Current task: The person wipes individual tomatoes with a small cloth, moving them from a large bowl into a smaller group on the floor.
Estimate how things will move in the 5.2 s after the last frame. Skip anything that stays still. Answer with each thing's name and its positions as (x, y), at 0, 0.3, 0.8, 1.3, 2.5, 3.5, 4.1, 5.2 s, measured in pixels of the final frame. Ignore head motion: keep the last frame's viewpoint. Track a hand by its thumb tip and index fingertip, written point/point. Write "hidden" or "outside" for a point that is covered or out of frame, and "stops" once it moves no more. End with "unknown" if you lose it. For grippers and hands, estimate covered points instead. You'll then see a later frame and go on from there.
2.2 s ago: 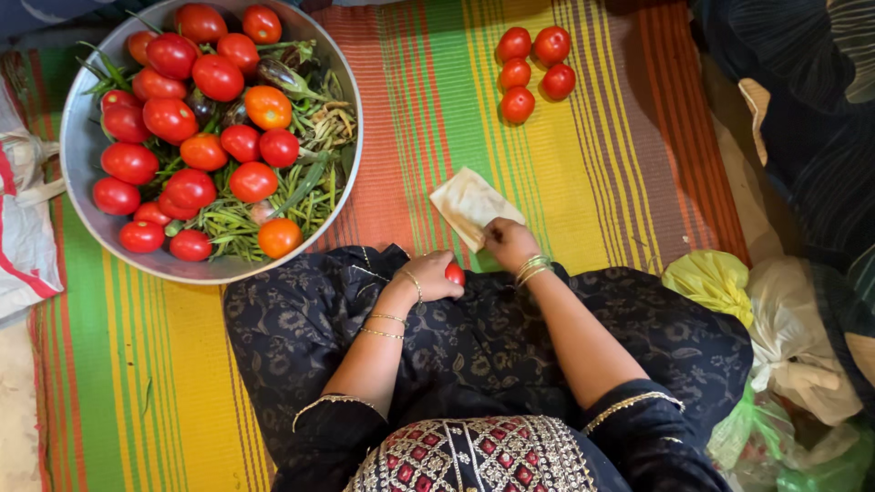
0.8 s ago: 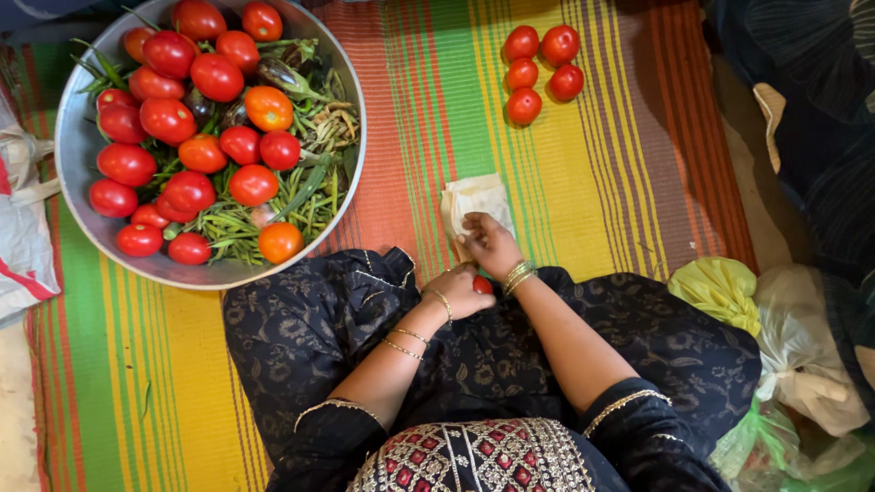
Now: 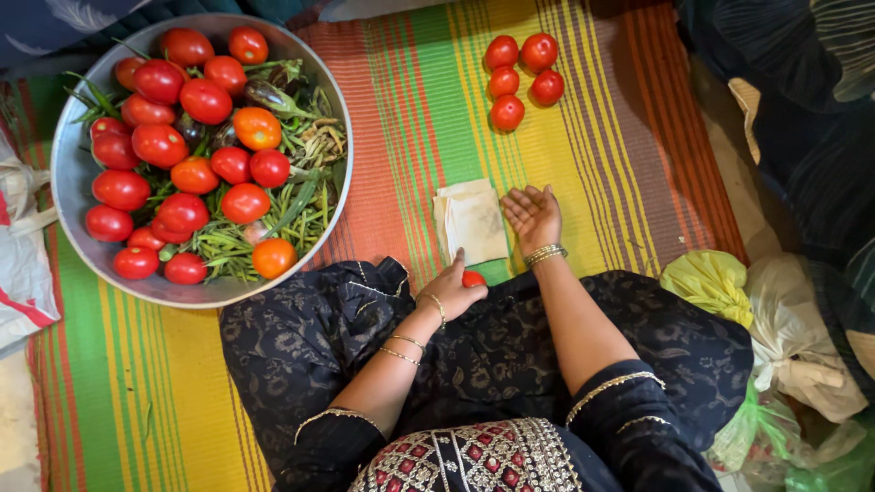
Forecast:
small white cloth: (472, 221) (465, 217) (466, 212) (467, 205) (458, 240) (449, 239) (465, 221) (475, 219)
red tomato: (473, 280) (471, 279) (468, 272) (433, 241) (420, 240) (411, 239) (427, 243) (453, 250)
left hand: (485, 293)/(455, 248) (483, 291)/(453, 248) (482, 282)/(446, 242) (445, 241)/(409, 218) (407, 235)/(422, 227) (393, 236)/(411, 224) (414, 226)/(430, 233) (460, 251)/(465, 250)
right hand: (553, 184)/(524, 184) (504, 196)/(487, 203) (476, 265)/(473, 240) (474, 249)/(475, 240) (459, 224)/(452, 230) (455, 221)/(455, 218) (487, 202)/(486, 206) (466, 209)/(466, 203)

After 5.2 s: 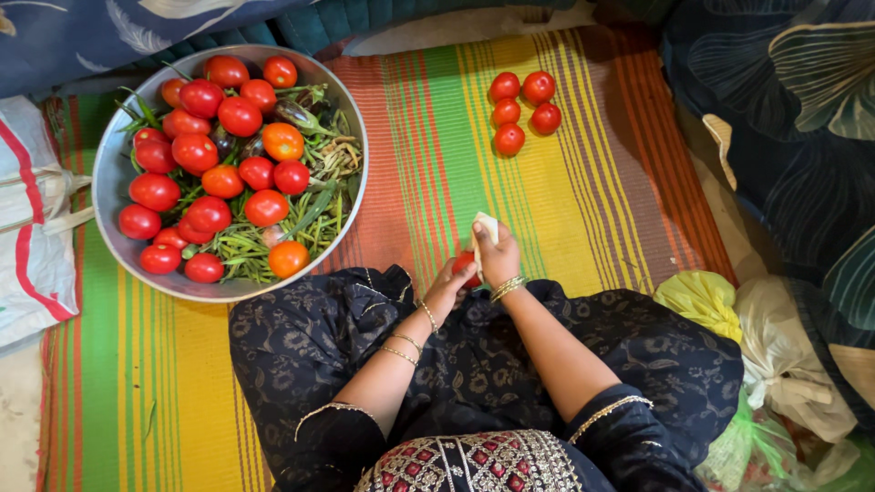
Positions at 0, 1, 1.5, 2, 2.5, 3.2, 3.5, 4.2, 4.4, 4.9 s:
small white cloth: (484, 235) (458, 241) (465, 242) (474, 243) (478, 239) (551, 198) (584, 186) (561, 161) (562, 157) (589, 153)
red tomato: (463, 264) (446, 259) (452, 261) (459, 255) (459, 263) (531, 193) (565, 181) (542, 158) (547, 152) (540, 164)
left hand: (470, 263)/(474, 266) (431, 243)/(444, 250) (435, 246)/(454, 262) (451, 256)/(449, 239) (458, 253)/(462, 255) (459, 252)/(459, 240) (480, 210)/(475, 192) (510, 136)/(498, 119) (517, 130)/(503, 113) (493, 111)/(477, 96)
right hand: (476, 225)/(476, 221) (446, 250)/(459, 237) (454, 242)/(453, 236) (464, 239)/(464, 241) (466, 236)/(470, 236) (517, 198)/(553, 184) (553, 180)/(593, 171) (538, 160)/(566, 156) (540, 156)/(571, 145) (595, 144)/(599, 141)

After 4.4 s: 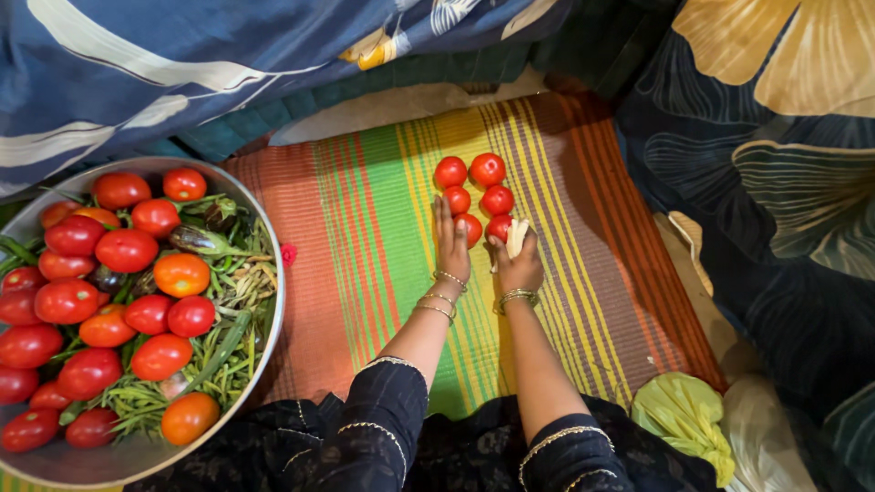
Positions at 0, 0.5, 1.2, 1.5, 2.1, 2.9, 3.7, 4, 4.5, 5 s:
small white cloth: (515, 239) (547, 231) (527, 221) (536, 219) (552, 227) (555, 222) (559, 250) (553, 295) (561, 319) (577, 332)
red tomato: (500, 230) (494, 243) (501, 244) (509, 235) (513, 229) (524, 226) (539, 208) stops
red tomato: (450, 172) (450, 172) (462, 173) (491, 160) (504, 155) (520, 134) stops
red tomato: (487, 169) (487, 169) (493, 177) (519, 172) (531, 170) (555, 148) stops
red tomato: (457, 200) (457, 200) (468, 201) (489, 189) (492, 182) (509, 181) (518, 160) stops
red tomato: (498, 201) (498, 201) (492, 211) (509, 201) (513, 197) (546, 180) stops
red tomato: (468, 230) (468, 230) (471, 232) (486, 221) (486, 213) (502, 211) (506, 191) stops
left hand: (460, 219)/(445, 194) (433, 195)/(415, 174) (463, 190)/(450, 167) (489, 177)/(481, 155) (487, 170)/(490, 151) (496, 189)/(493, 168) (494, 269)/(481, 233) (480, 357)/(472, 315) (454, 428)/(441, 394) outside/(383, 452)
right hand: (491, 240)/(525, 225) (551, 223)/(558, 215) (524, 217)/(526, 207) (528, 218)/(534, 205) (548, 229)/(553, 201) (552, 220)/(562, 205) (570, 247)/(576, 238) (566, 284)/(574, 272) (584, 305)/(571, 292) (602, 329)/(581, 309)

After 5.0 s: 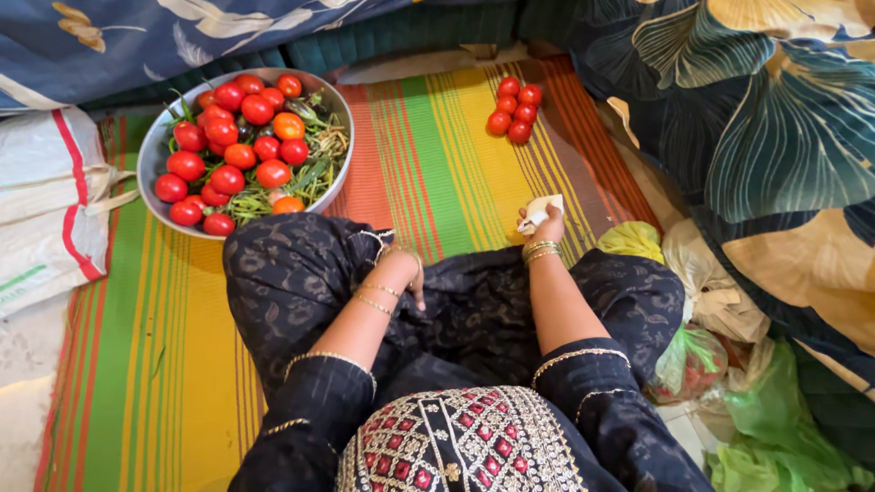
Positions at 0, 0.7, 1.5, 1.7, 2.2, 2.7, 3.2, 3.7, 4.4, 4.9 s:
small white cloth: (539, 212) (515, 208) (506, 140) (486, 179) (465, 186) (459, 190) (458, 187) (450, 192) (457, 196) (462, 192)
red tomato: (294, 152) (294, 152) (294, 152) (294, 152) (293, 153) (292, 156) (307, 140) (430, 175) (442, 185) (445, 180)
left hand: (422, 308)/(407, 281) (457, 297)/(462, 259) (443, 213)/(442, 195) (348, 163)/(345, 150) (302, 161)/(282, 145) (305, 165)/(278, 148) (325, 149)/(295, 129) (437, 188)/(424, 152) (446, 201)/(437, 165) (445, 196)/(437, 167)
right hand: (552, 202)/(541, 199) (520, 200)/(513, 197) (503, 136)/(504, 125) (484, 172)/(484, 165) (462, 183)/(461, 179) (455, 187)/(454, 184) (455, 181)/(454, 177) (447, 173)/(437, 181) (454, 174)/(442, 181) (464, 170)/(454, 179)

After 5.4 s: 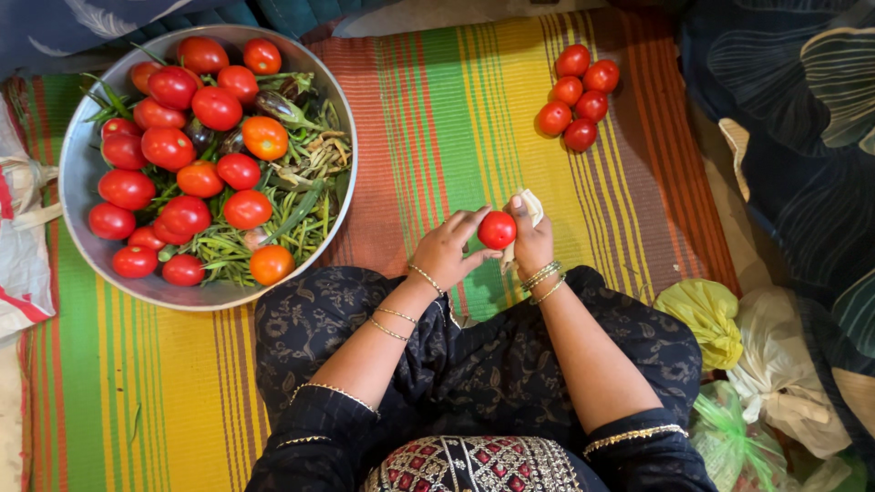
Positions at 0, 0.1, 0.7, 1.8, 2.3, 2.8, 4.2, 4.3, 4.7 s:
small white cloth: (525, 219) (525, 219) (526, 218) (505, 247) (499, 235) (503, 259) (518, 190) (534, 181) (564, 156)
red tomato: (496, 230) (496, 230) (494, 230) (483, 239) (484, 229) (488, 230) (503, 201) (518, 189) (543, 156)
left hand: (500, 258)/(489, 205) (499, 257)/(488, 205) (498, 258)/(488, 205) (501, 267)/(479, 211) (480, 233)/(478, 207) (495, 249)/(481, 208) (477, 188)/(481, 180) (482, 173)/(490, 165) (506, 103)/(506, 90)
right hand: (517, 199)/(508, 208) (516, 200)/(510, 206) (511, 200)/(509, 204) (497, 211)/(487, 230) (494, 211)/(480, 221) (504, 204)/(490, 230) (493, 211)/(505, 183) (504, 201)/(513, 174) (537, 159)/(541, 137)

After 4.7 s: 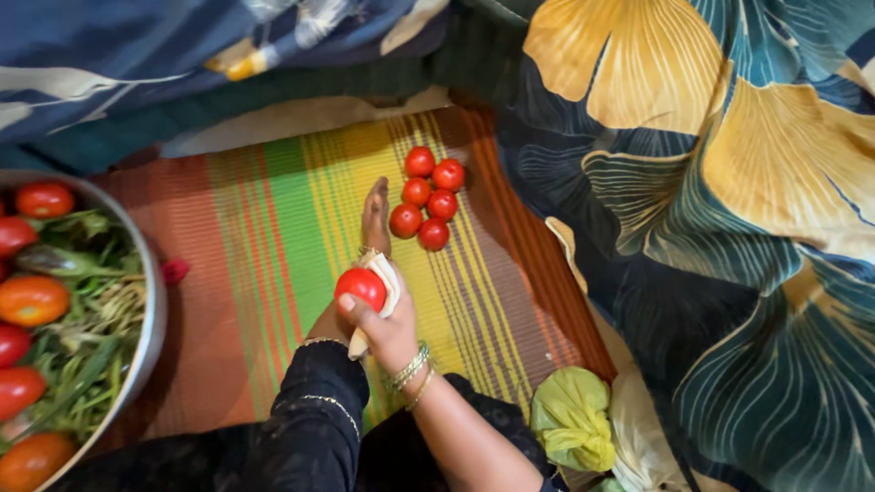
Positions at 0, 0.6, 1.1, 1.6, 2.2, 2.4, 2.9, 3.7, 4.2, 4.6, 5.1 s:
small white cloth: (384, 287) (379, 297) (373, 295) (369, 297) (365, 297) (366, 297) (374, 294) (366, 291) stops
red tomato: (433, 234) (433, 234) (433, 234) (440, 237) (458, 247) (463, 249) (461, 241) (461, 241) (461, 241) hidden hidden
red tomato: (360, 291) (356, 299) (351, 299) (345, 301) (342, 301) (342, 302) (349, 297) (341, 295) stops
red tomato: (420, 163) (419, 163) (417, 161) (424, 163) (424, 165) (425, 167) (417, 166) (433, 175) stops
red tomato: (416, 191) (417, 193) (413, 191) (422, 192) (436, 198) (440, 202) (428, 203) (440, 204) stops
red tomato: (442, 205) (442, 205) (442, 205) (443, 205) (460, 209) (466, 210) (458, 210) (466, 207) stops
red tomato: (405, 220) (408, 222) (403, 217) (417, 220) (439, 226) (445, 228) (432, 222) (439, 230) (439, 229) hidden hidden
left hand: (372, 196)/(380, 177) (397, 182)/(401, 166) (401, 168)/(405, 152) (417, 180)/(419, 161) (435, 199)/(428, 182) (443, 208)/(436, 191) (397, 161)/(405, 149) (429, 183)/(423, 164) unknown
right hand: (348, 300)/(362, 266) (340, 306)/(356, 277) (332, 308)/(350, 277) (326, 310)/(345, 282) (321, 310)/(343, 278) (321, 310)/(343, 279) (330, 305)/(350, 281) (319, 305)/(340, 273) (318, 299)/(340, 270) stops

